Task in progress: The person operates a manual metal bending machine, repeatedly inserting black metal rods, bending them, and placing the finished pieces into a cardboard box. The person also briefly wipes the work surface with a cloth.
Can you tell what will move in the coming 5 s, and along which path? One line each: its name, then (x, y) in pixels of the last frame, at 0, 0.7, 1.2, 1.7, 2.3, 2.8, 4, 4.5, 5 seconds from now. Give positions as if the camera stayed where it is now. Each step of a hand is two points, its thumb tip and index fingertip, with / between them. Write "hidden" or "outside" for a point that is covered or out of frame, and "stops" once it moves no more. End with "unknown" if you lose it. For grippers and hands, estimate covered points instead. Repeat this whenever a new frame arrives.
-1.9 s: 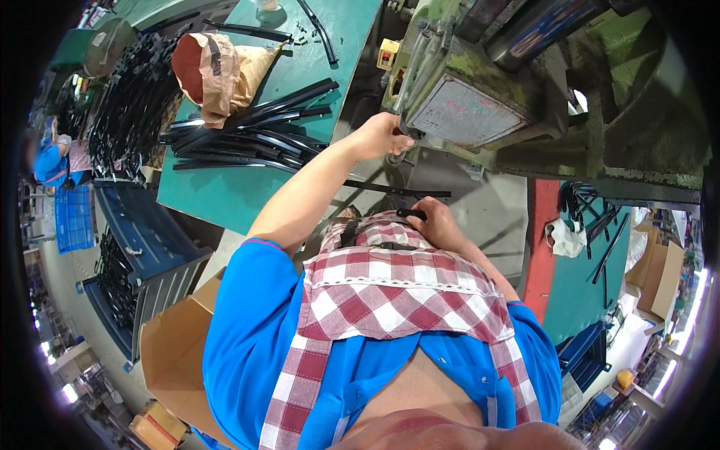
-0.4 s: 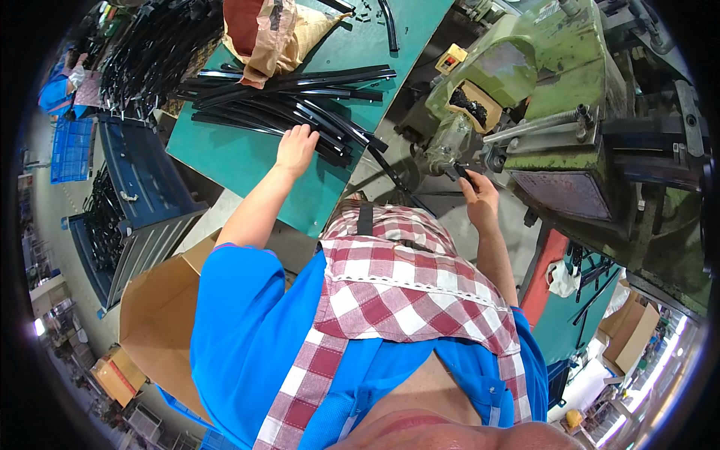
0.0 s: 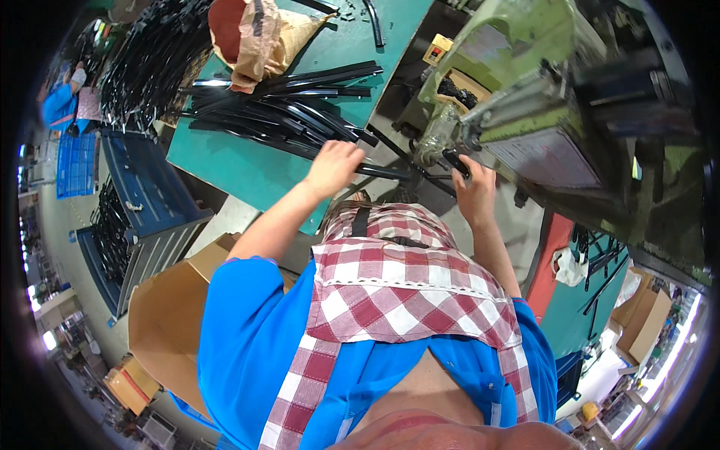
curved black metal bar: (332, 161) (407, 165) (424, 120) (416, 125) (418, 127) (408, 131) (412, 136) (398, 134) (394, 145)
bent black tube frame: (421, 171) (428, 170) (428, 170) (428, 170) (428, 170) (428, 170) hidden hidden (395, 139)
left hand: (354, 172)/(359, 160) (414, 168)/(404, 160) (446, 141)/(451, 131) (442, 145)/(443, 133) (448, 147)/(421, 139) (436, 145)/(423, 138) (449, 79)/(451, 79) (442, 75)/(446, 74) (441, 135)/(438, 132)
right hand: (454, 173)/(463, 158) (483, 212)/(488, 193) (505, 190)/(516, 178) (498, 193)/(506, 177) (489, 186)/(499, 172) (449, 167)/(455, 152) (445, 153)/(451, 141) (446, 156)/(456, 141) (454, 168)/(461, 155)

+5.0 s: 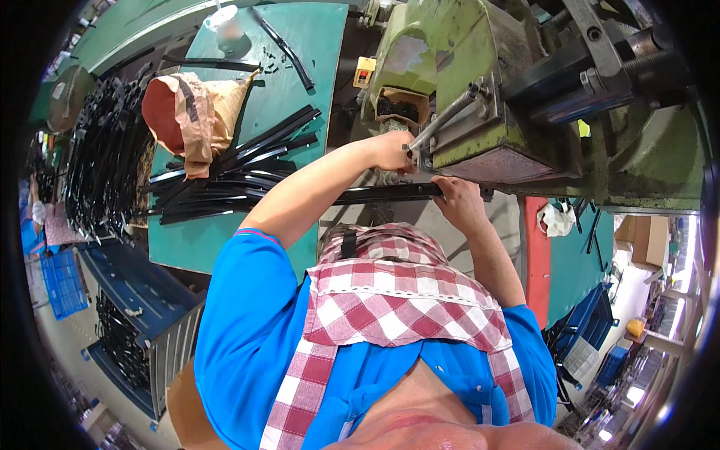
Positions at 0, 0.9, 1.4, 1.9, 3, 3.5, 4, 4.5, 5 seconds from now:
curved black metal bar: (374, 195) (375, 186) (368, 174) (368, 179) (363, 182) (363, 171) (370, 172) (372, 183) (437, 223)
bent black tube frame: (380, 201) (414, 206) (395, 209) (397, 209) (383, 208) (375, 198) (367, 188) (359, 209) (472, 221)
left hand: (414, 170)/(410, 168) (418, 176)/(405, 172) (418, 177)/(413, 174) (417, 180)/(408, 176) (412, 182)/(398, 178) (410, 176)/(396, 171) (406, 181)/(382, 181) (381, 204)/(375, 184) (417, 237)/(413, 242)
right hand: (435, 196)/(438, 182) (422, 183)/(425, 169) (420, 182)/(424, 167) (421, 189)/(424, 170) (414, 185)/(417, 167) (409, 183)/(413, 162) (424, 181)/(427, 168) (422, 190)/(428, 177) (475, 212)/(469, 205)

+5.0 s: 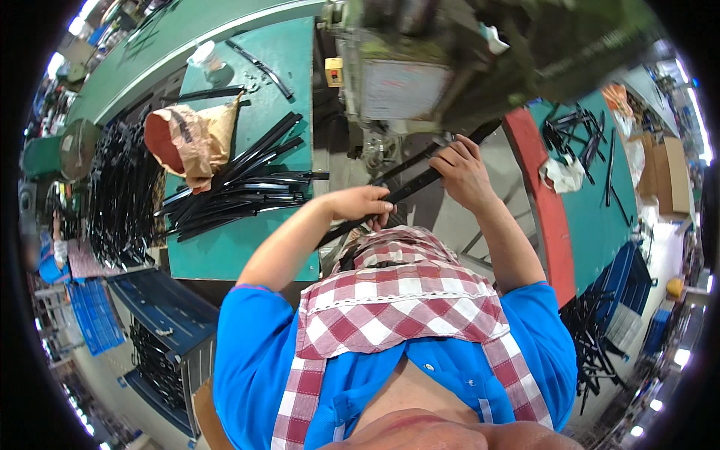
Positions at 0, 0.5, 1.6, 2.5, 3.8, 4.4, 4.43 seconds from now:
curved black metal bar: (407, 189) (556, 236) (639, 320) (668, 275) hidden (632, 240) (631, 240)
bent black tube frame: (407, 164) (543, 136) (662, 330) (692, 278) hidden hidden hidden
left hand: (389, 206)/(390, 212) (511, 264)/(502, 259) (571, 270)/(580, 267) (582, 240)/(586, 237) (599, 222)/(608, 217) (630, 249)/(631, 249) (629, 250)/(630, 250)
right hand: (444, 171)/(435, 164) (572, 235)/(573, 232) (648, 387)/(643, 382) (684, 330)/(682, 319) (603, 255)/(600, 256) (569, 289)/(565, 289) (569, 291)/(565, 291)

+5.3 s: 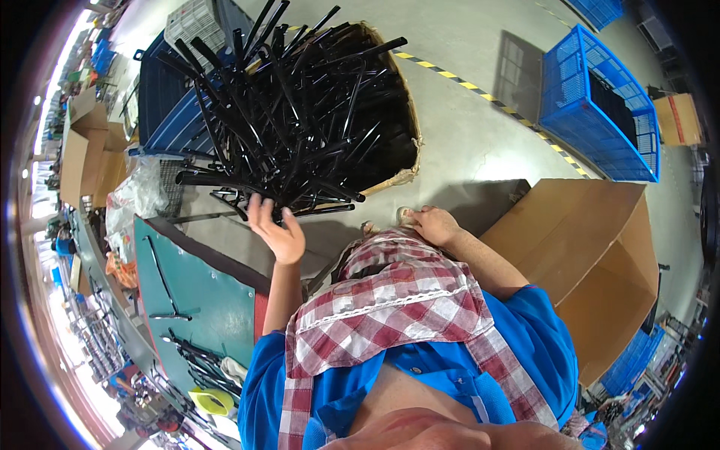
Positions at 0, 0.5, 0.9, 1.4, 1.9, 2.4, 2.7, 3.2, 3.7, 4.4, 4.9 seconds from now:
bent black tube frame: (219, 364) (219, 364) (219, 364) (219, 364) (219, 364) (219, 364) (219, 364) (219, 364) (205, 251) (202, 265) (188, 276)
left hand: (285, 209)/(265, 198) (322, 218)/(322, 212) (338, 170)/(320, 156) (387, 136)/(384, 128) (403, 244)/(392, 233) (425, 361)/(419, 356) (411, 371)/(406, 367) (363, 376)/(359, 375) (353, 383)/(349, 383) stops
right hand: (415, 226)/(419, 223) (404, 229)/(405, 227) (431, 181)/(432, 178) (473, 147)/(471, 146) (458, 203)/(457, 196) (453, 312)/(447, 307) (376, 351)/(373, 346) (229, 343)/(218, 343) (229, 328)/(221, 325) (226, 330)/(220, 328) (212, 336)/(209, 332)

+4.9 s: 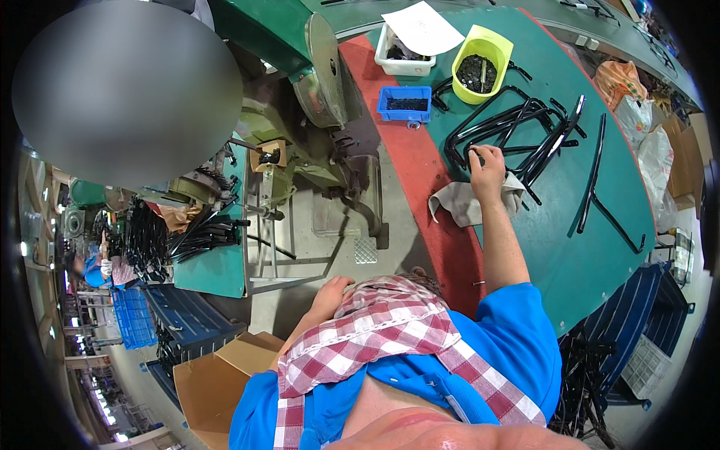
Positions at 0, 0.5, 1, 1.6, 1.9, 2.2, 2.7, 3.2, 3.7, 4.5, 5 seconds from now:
bent black tube frame: (518, 126) (541, 130) (524, 155) (515, 156) stops
right hand: (475, 151)/(477, 147) (531, 136)/(522, 136) (488, 161)/(487, 159) (456, 187)/(460, 184) stops

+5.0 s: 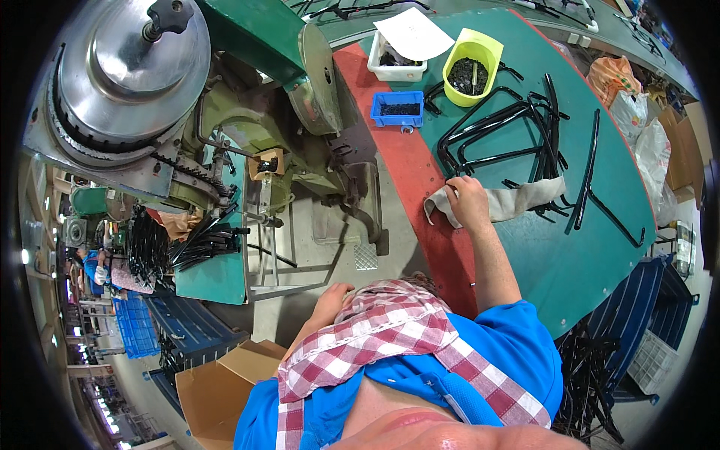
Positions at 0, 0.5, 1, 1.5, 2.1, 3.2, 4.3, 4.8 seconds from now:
bent black tube frame: (507, 154) (507, 154) (507, 154) (507, 154) (507, 154) (529, 162) (524, 199) (527, 192)
left hand: (352, 297)/(351, 289) (352, 298)/(351, 291) (353, 298)/(351, 291) (353, 298)/(352, 290) (355, 297)/(353, 289) (329, 287)/(328, 281) (325, 277)/(326, 272) (325, 273)/(326, 269)
right hand: (449, 189)/(451, 187) (448, 191)/(451, 189) (447, 193)/(450, 191) (447, 193)/(449, 191) (450, 192)/(453, 188) (538, 166)/(528, 157) (555, 201)/(557, 191) (576, 194)/(582, 177)

